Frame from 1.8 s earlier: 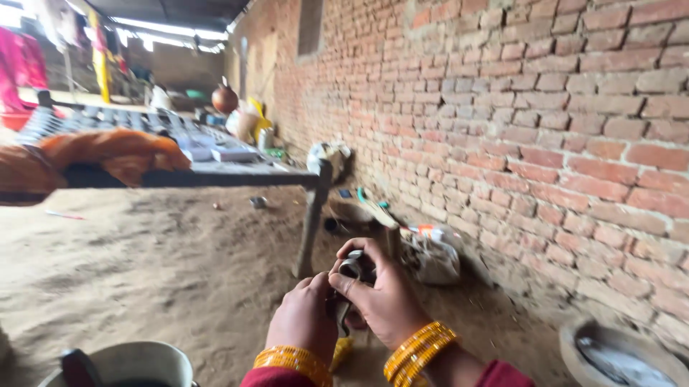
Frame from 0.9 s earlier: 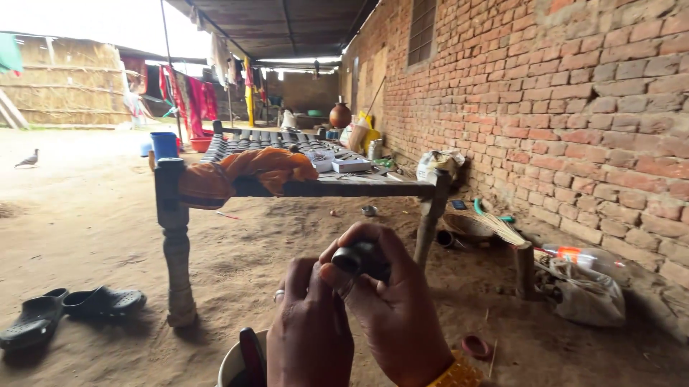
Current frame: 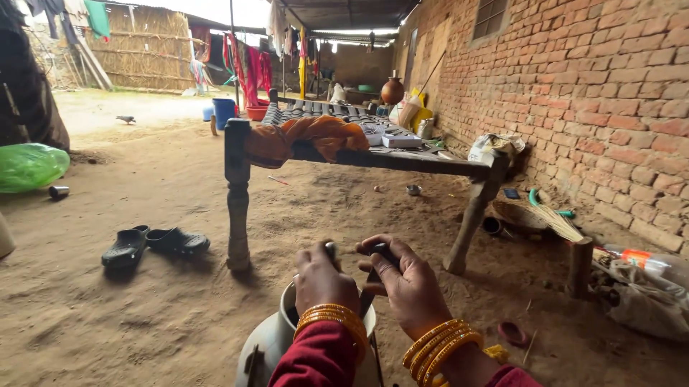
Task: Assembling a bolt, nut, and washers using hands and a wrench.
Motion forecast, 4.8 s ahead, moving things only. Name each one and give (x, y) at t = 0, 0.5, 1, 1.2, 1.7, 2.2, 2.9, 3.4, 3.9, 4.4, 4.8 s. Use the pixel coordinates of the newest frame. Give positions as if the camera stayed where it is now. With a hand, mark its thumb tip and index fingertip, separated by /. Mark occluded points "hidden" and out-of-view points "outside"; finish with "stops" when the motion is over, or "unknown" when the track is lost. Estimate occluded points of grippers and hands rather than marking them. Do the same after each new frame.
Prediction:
dark metal ring wrench: (369, 288) (353, 311) (327, 343) (316, 357) outside stops
left hand: (335, 260)/(333, 252) (310, 279)/(285, 252) (330, 297)/(304, 255) (333, 272)/(313, 249) (412, 293)/(408, 286) outside/(481, 374) outside outside outside outside outside
right hand: (372, 255)/(361, 245) (353, 283)/(349, 268) (349, 314)/(335, 288) (345, 326)/(335, 302) (424, 332)/(422, 283) outside/(506, 386) outside outside outside outside outside

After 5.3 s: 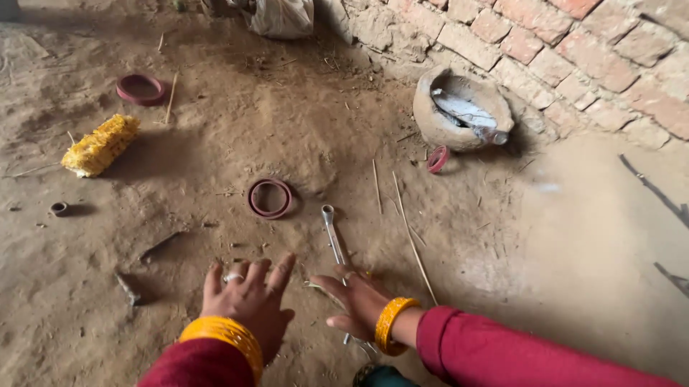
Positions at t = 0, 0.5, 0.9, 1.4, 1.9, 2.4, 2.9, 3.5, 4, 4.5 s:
shiny silver ring wrench: (339, 258) (344, 260) (319, 277) (216, 253) hidden hidden hidden hidden hidden hidden
left hand: (289, 315)/(288, 251) (295, 314)/(289, 264) (289, 314)/(283, 262) (191, 264)/(192, 167) unknown
right hand: (334, 324)/(314, 278) (350, 303)/(342, 277) (312, 292)/(328, 269) (234, 272)/(198, 235) unknown

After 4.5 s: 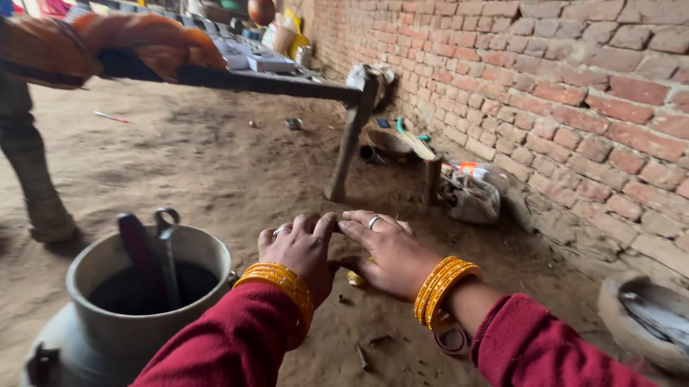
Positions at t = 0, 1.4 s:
left hand: (337, 265)/(327, 212) outside
right hand: (356, 262)/(339, 225) outside

